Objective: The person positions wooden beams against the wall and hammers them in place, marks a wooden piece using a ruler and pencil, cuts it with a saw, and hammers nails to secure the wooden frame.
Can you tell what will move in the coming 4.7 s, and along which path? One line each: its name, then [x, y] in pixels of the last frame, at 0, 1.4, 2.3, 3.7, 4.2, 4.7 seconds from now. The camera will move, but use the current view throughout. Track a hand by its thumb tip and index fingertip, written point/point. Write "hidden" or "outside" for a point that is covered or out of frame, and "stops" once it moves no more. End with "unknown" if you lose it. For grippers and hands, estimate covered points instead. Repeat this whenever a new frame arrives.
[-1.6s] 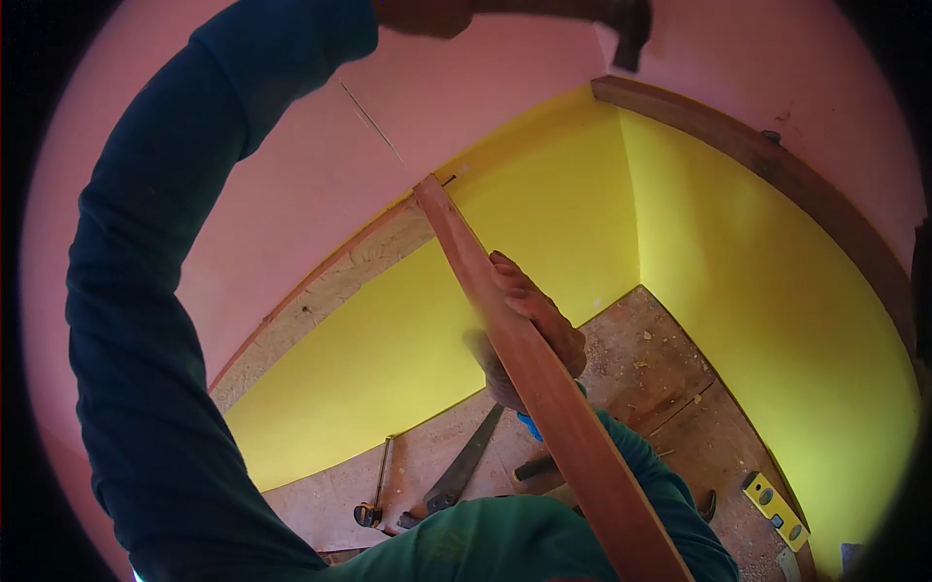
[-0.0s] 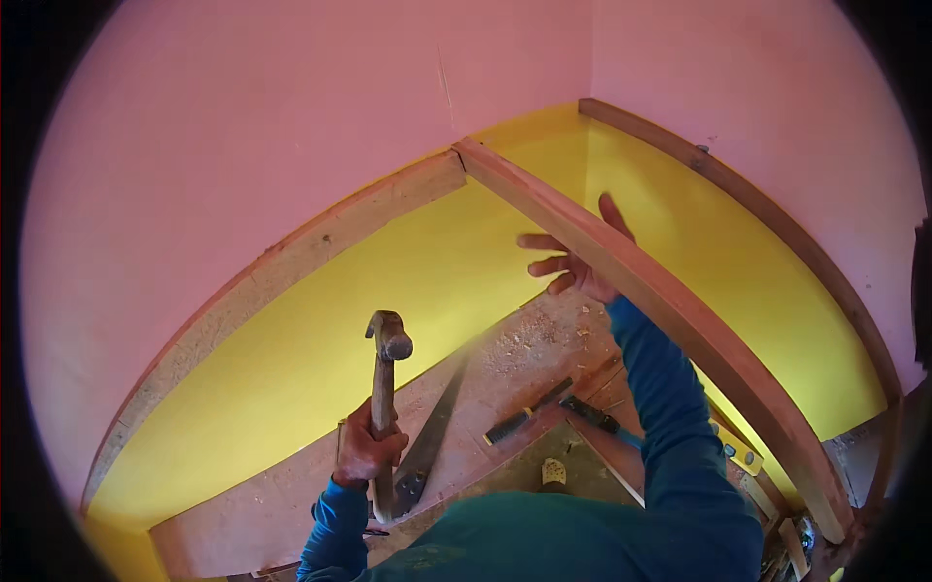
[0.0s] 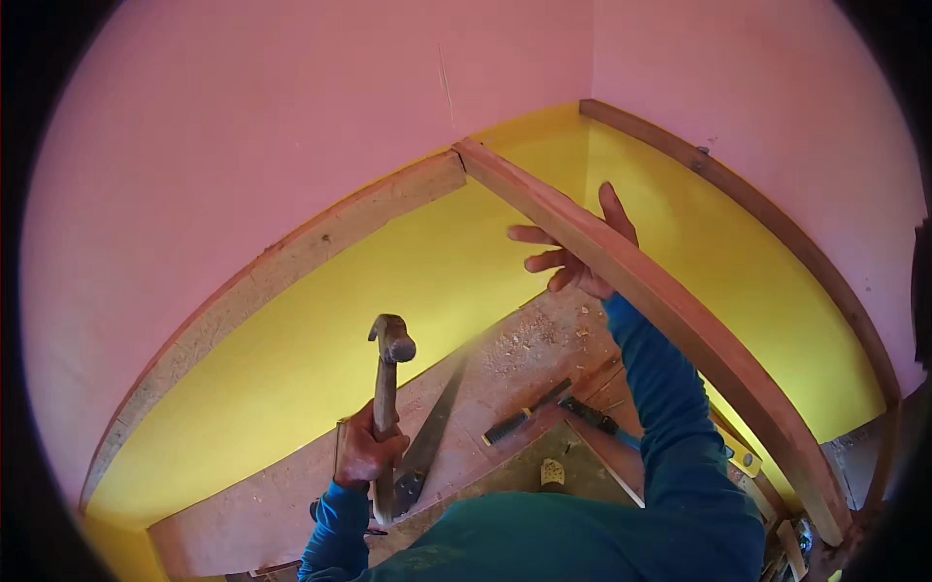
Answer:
claw hammer with wooden handle: [384, 399] [438, 395] [463, 369] [536, 338] [433, 373] [373, 451]
long reddish wooden beam: [663, 298] [689, 302] [676, 477] [646, 480] [667, 389] [655, 367]
left hand: [405, 436]/[394, 419] [448, 410]/[439, 397] [472, 377]/[466, 380] [524, 350]/[521, 337] [454, 382]/[433, 374] [394, 468]/[376, 456]
right hand: [593, 205]/[534, 208] [577, 185]/[540, 193] [584, 399]/[586, 366] [584, 403]/[585, 375] [621, 309]/[590, 289] [565, 222]/[524, 207]

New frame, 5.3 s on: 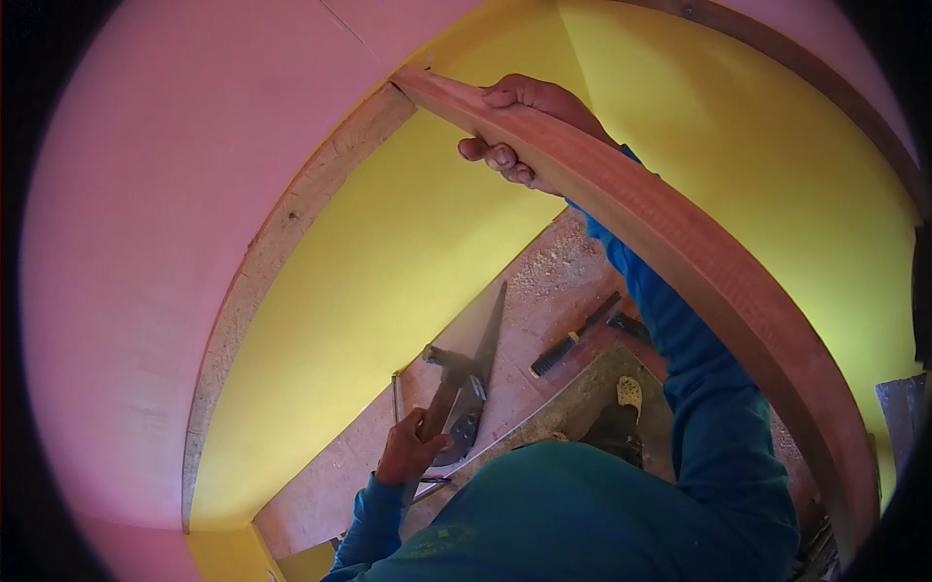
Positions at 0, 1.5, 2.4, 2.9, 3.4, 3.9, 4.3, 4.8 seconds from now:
claw hammer with wooden handle: [437, 412] [432, 219] outside outside outside outside outside outside
long reddish wooden beam: [684, 247] [653, 270] [605, 283] [590, 279] [583, 281] [574, 276] [574, 275] [576, 268]
left hand: [450, 435]/[431, 417] [454, 226]/[436, 221] outside outside outside outside outside outside
right hand: [491, 90]/[460, 109] [474, 100]/[454, 110] [460, 126]/[456, 129] [457, 133]/[447, 139] [453, 139]/[442, 144] [460, 131]/[450, 138] [456, 135]/[449, 144] [462, 127]/[455, 138]

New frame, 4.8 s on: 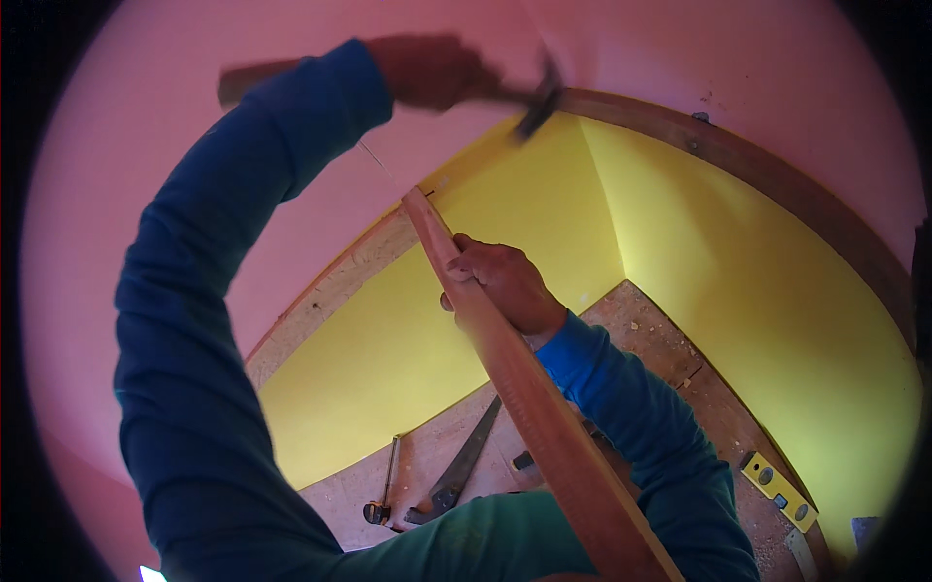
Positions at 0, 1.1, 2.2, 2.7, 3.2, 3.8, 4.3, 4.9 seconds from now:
claw hammer with wooden handle: [451, 84] [435, 87] [400, 118] [405, 111] [394, 121] [264, 283] [458, 487] [554, 551]
long reddish wooden beam: [534, 404] [532, 397] [536, 398] [531, 395] [541, 399] [781, 549] stops
left hand: [449, 90]/[474, 89] [458, 100]/[465, 91] [426, 117]/[427, 113] [423, 111]/[438, 109] [417, 124]/[421, 118] [294, 282]/[289, 260] [443, 458]/[464, 478] [561, 554]/[552, 551]
right hand: [454, 265]/[449, 271] [458, 266]/[450, 279] [462, 267]/[449, 266] [462, 262]/[446, 262] [463, 254]/[447, 252] [552, 336]/[546, 325] outside unknown

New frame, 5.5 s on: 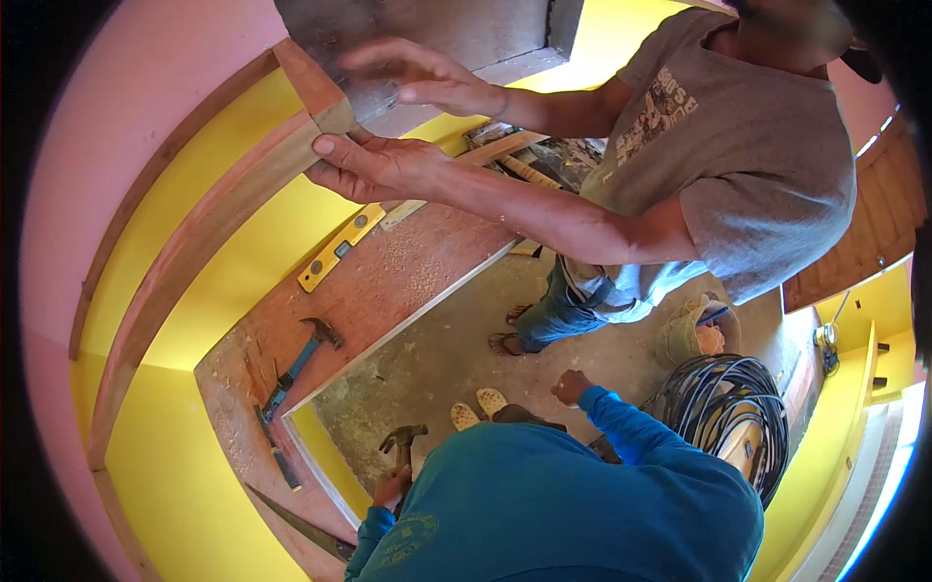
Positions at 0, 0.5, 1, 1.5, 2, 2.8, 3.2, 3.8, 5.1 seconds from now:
claw hammer with wooden handle: [403, 466] [402, 452] [566, 388] [550, 396] [571, 410] [563, 445] [556, 443] [546, 439] [582, 364]
left hand: [409, 460]/[410, 471] [413, 458]/[410, 459] [546, 328]/[545, 344] [523, 391]/[512, 401] [592, 399]/[572, 406] [583, 430]/[574, 447] [573, 424]/[564, 441] [579, 429]/[569, 445] [599, 340]/[591, 360]
right hand: [548, 389]/[559, 385] [587, 365]/[588, 358] [628, 201]/[626, 198] [530, 158]/[528, 159] [531, 165]/[532, 162] [519, 161]/[517, 160] [528, 158]/[529, 161] [524, 157]/[518, 154] [348, 113]/[341, 120]

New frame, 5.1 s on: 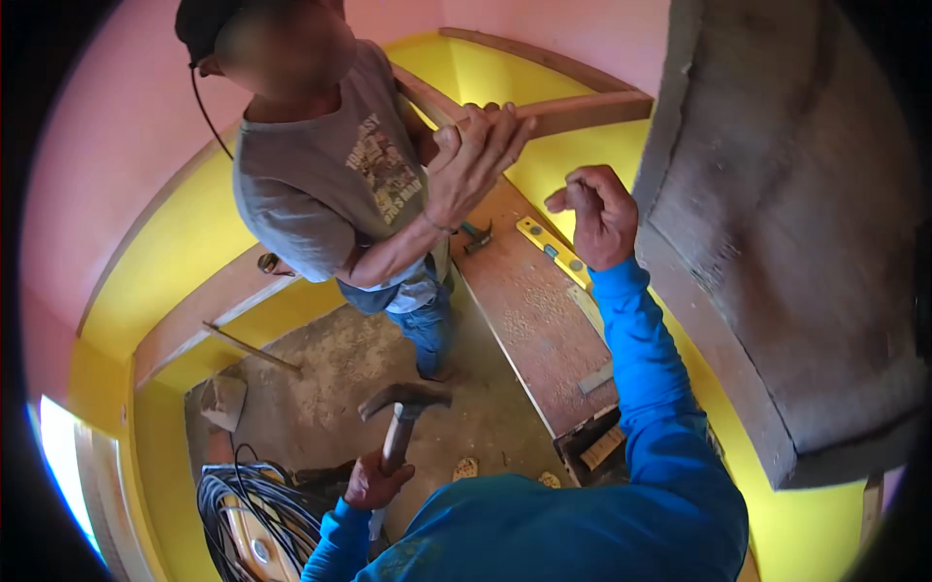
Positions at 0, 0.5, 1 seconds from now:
claw hammer with wooden handle: [393, 444] [405, 452] [419, 406]
left hand: [409, 466]/[397, 456] [423, 475]/[410, 465] [433, 408]/[419, 386]
right hand: [579, 189]/[574, 188] [529, 131]/[529, 123] [497, 144]/[498, 137]

